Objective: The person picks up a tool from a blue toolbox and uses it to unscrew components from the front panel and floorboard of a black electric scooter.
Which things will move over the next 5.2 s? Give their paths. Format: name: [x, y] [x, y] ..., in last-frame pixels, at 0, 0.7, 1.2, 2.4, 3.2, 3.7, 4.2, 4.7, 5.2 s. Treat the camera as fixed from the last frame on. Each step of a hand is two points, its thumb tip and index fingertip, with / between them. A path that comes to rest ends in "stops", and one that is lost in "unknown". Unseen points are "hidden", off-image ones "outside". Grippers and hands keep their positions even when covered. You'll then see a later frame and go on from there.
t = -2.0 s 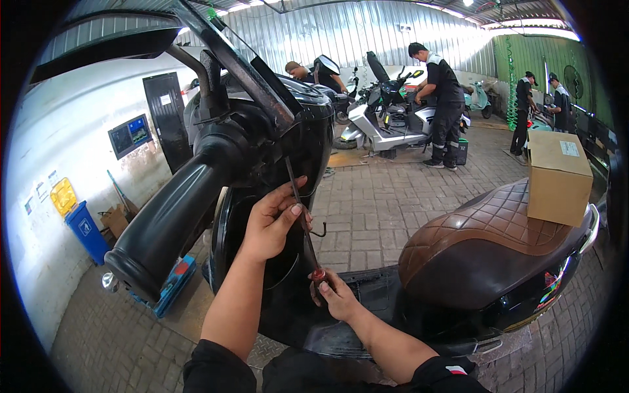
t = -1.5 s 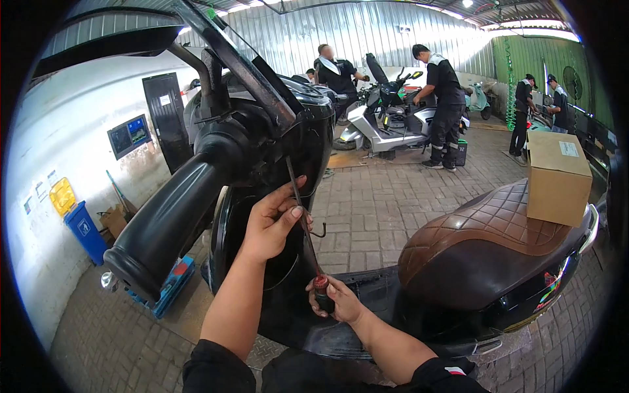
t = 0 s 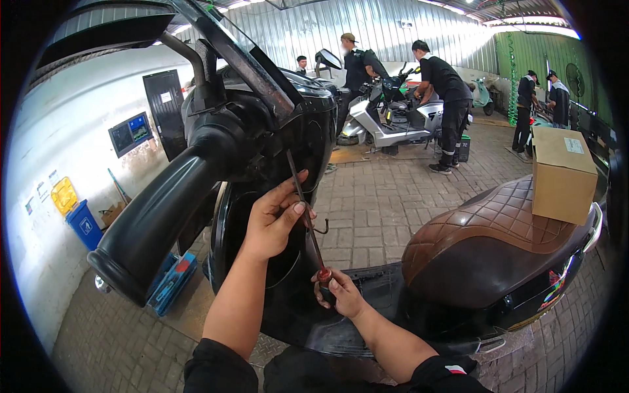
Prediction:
left hand: [303, 204]/[302, 174] [302, 204]/[301, 173] [302, 202]/[300, 171] [314, 214]/[320, 212] [315, 210]/[316, 215] [313, 207]/[317, 218] [315, 204]/[323, 214] [311, 204]/[323, 216] [308, 201]/[323, 213]
right hand: [333, 280]/[313, 279] [332, 279]/[312, 279] [332, 276]/[313, 277] [316, 280]/[317, 273] [321, 283]/[321, 267] [321, 279]/[325, 266] [327, 281]/[323, 270] [336, 283]/[315, 281] [330, 276]/[311, 272]

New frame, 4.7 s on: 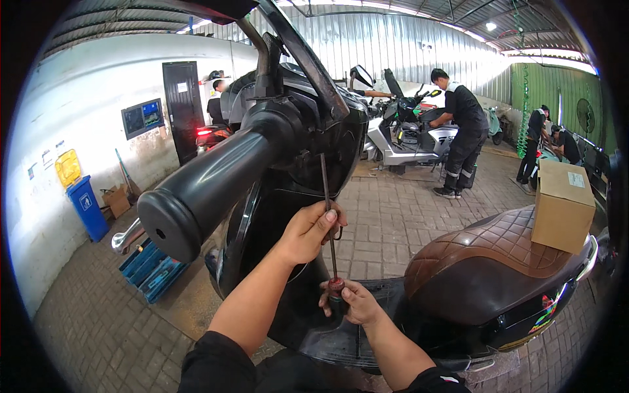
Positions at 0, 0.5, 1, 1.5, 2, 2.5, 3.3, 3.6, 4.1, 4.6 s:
long screwdriver with red and black handle: [331, 236] [328, 235] [330, 231] [332, 230] [332, 231] [334, 249] [331, 233] stops
left hand: [333, 210]/[341, 222] [331, 206]/[341, 220] [340, 218]/[337, 229] [343, 214]/[343, 222] [350, 211]/[351, 215] [348, 207]/[349, 210] [333, 206]/[334, 215] [330, 203]/[340, 213] [342, 312]/[322, 294] [337, 305]/[329, 298]
right hand: [344, 289]/[321, 285] [338, 282]/[318, 277] [319, 288]/[329, 269] [323, 281]/[337, 271] [334, 284]/[330, 271] [334, 289]/[325, 268] [332, 264]/[320, 268] [332, 267]/[328, 267] [329, 268]/[324, 270] [329, 269]/[324, 272]

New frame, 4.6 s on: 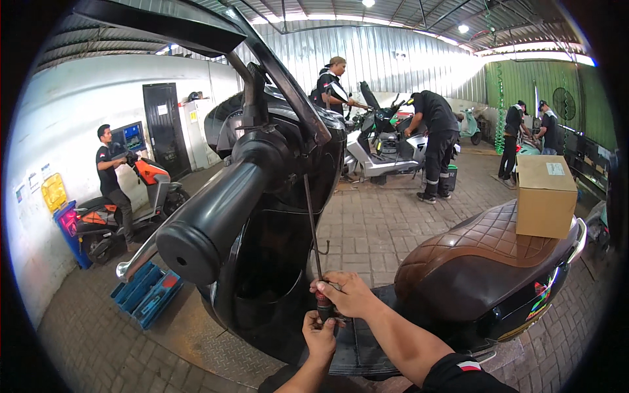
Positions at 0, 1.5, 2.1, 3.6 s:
left hand: [331, 317]/[323, 311] [313, 310]/[331, 303] [320, 316]/[328, 312] [310, 312]/[327, 311]
right hand: [320, 283]/[315, 286] [313, 274]/[305, 279] [314, 274]/[305, 283] [311, 267]/[302, 279]

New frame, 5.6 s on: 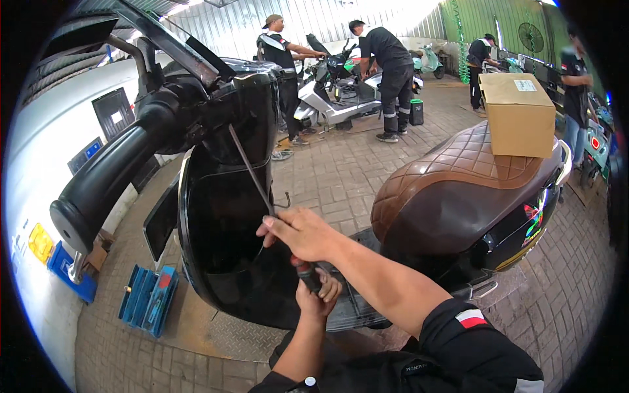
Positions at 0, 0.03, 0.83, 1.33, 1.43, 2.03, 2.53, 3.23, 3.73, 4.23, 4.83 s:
long screwdriver with red and black handle: [271, 210] [271, 209] [275, 205] [275, 204] [271, 205] [268, 207] [268, 207] [270, 204] [276, 210] [299, 229] [369, 257]
left hand: [296, 272]/[324, 266] [296, 271]/[324, 265] [290, 263]/[301, 255] [300, 268]/[310, 250] [298, 264]/[298, 244] [260, 177]/[248, 176] [255, 167]/[258, 167] [257, 151]/[249, 142] [266, 164]/[259, 154] [292, 173]/[284, 166] [336, 304]/[336, 300]
right hand: [269, 216]/[268, 231] [270, 216]/[269, 230] [275, 215]/[278, 224] [269, 214]/[276, 223] [267, 214]/[278, 223] [265, 217]/[279, 214] [266, 216]/[277, 215] [268, 211]/[281, 212] [274, 224]/[288, 220] [296, 234]/[307, 236] [364, 254]/[360, 261]

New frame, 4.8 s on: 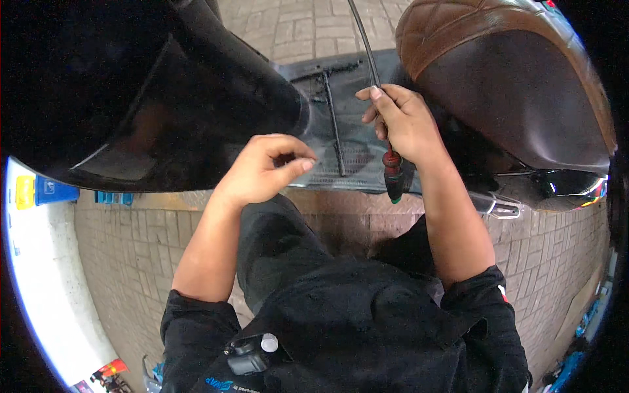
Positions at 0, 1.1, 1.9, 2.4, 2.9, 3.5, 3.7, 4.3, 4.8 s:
long screwdriver with red and black handle: [379, 96] [398, 210] [378, 175] [358, 170] [347, 140] [349, 171] [357, 143] outside outside
left hand: [310, 169]/[312, 160] [377, 215]/[377, 208] [320, 165]/[315, 164] [317, 152]/[310, 133] unknown
right hand: [372, 89]/[362, 99] [398, 207]/[391, 216] [380, 174]/[371, 190] [355, 168]/[346, 181] [345, 147]/[332, 163] [348, 180]/[335, 185] [352, 145]/[334, 153] outside/[290, 2] outside

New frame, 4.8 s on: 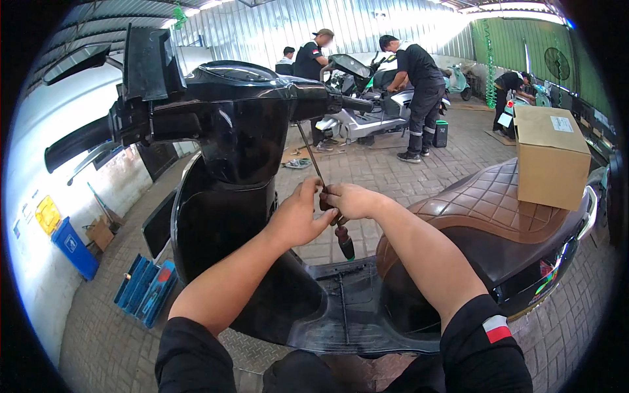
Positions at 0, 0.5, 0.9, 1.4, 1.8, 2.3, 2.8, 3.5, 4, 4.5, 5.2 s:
long screwdriver with red and black handle: [325, 192] [315, 188] [302, 190] [307, 190] [308, 190] [304, 189] stops
left hand: [328, 212]/[317, 186] [331, 252]/[302, 230] [318, 245]/[307, 231] [323, 247]/[309, 230] [326, 246]/[313, 231] [324, 245]/[311, 231] [321, 245]/[308, 230] stops
right hand: [327, 210]/[325, 202] [309, 187]/[310, 199] [299, 188]/[304, 199] [303, 188]/[309, 201] [304, 187]/[311, 199] [300, 189]/[307, 197] stops

